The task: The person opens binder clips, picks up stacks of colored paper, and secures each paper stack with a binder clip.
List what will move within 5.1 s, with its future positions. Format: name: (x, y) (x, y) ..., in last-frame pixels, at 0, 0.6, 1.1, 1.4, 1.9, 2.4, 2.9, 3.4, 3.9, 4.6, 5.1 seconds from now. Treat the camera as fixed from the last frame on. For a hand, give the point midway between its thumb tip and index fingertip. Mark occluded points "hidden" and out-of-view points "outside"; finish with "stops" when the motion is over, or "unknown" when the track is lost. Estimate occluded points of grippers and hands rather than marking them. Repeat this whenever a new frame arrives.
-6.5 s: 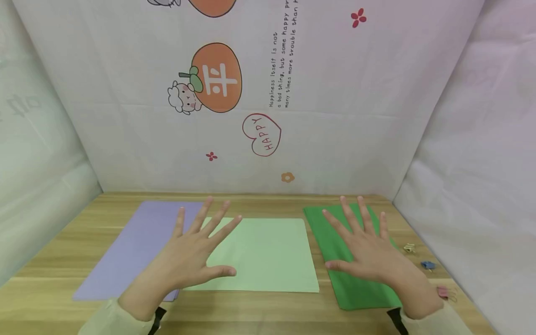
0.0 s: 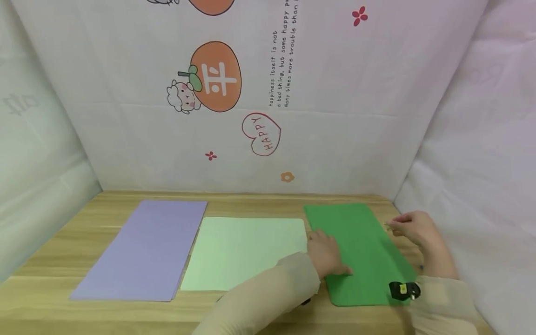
dark green paper stack: (358, 252) (360, 250) (363, 251) (361, 251) (362, 250) (358, 249) (356, 247) (337, 230) (323, 220) (299, 191) (288, 181)
yellow binder clip: (389, 228) (386, 226) (386, 225) (387, 226) (390, 227) (395, 226) (393, 223) (397, 213) (391, 210) (380, 198) (356, 186)
left hand: (344, 262) (342, 243) (349, 233) (351, 232) (340, 238) (331, 244) (329, 242) (310, 228) (295, 220) (266, 200) (254, 193)
right hand: (397, 222) (393, 223) (394, 222) (395, 223) (400, 223) (403, 223) (403, 217) (407, 211) (397, 207) (389, 193) (364, 185)

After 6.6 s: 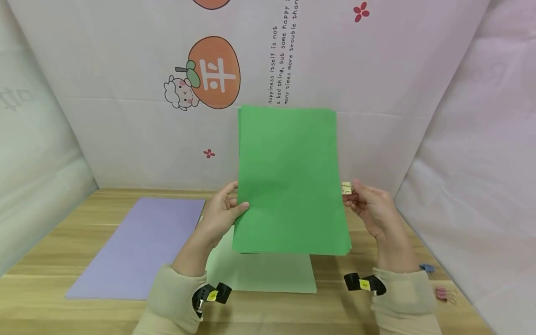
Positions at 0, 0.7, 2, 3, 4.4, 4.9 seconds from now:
dark green paper stack: (291, 181) (292, 182) (300, 185) (319, 183) (354, 190) (361, 201)
yellow binder clip: (347, 188) (343, 189) (348, 185) (368, 188) (400, 196) (404, 204)
left hand: (255, 193) (257, 194) (263, 197) (282, 201) (319, 214) (323, 220)
right hand: (355, 186) (351, 187) (355, 183) (377, 188) (411, 194) (412, 202)

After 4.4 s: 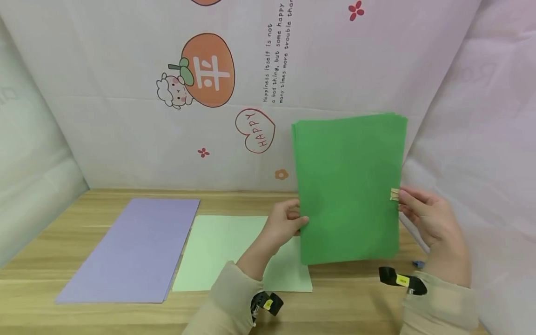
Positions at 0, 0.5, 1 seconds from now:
dark green paper stack: (349, 189) (356, 200) (355, 212)
yellow binder clip: (394, 195) (398, 202) (396, 212)
left hand: (315, 213) (318, 219) (319, 225)
right hand: (405, 192) (406, 200) (402, 210)

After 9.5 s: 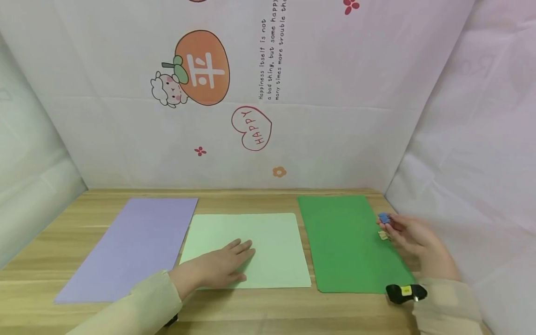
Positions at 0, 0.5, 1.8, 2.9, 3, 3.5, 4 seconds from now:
blue binder clip: (384, 219) (371, 215) (373, 209) (372, 205) (372, 205) (368, 204) (368, 206)
right hand: (392, 215) (381, 211) (379, 207) (377, 203) (376, 204) stops

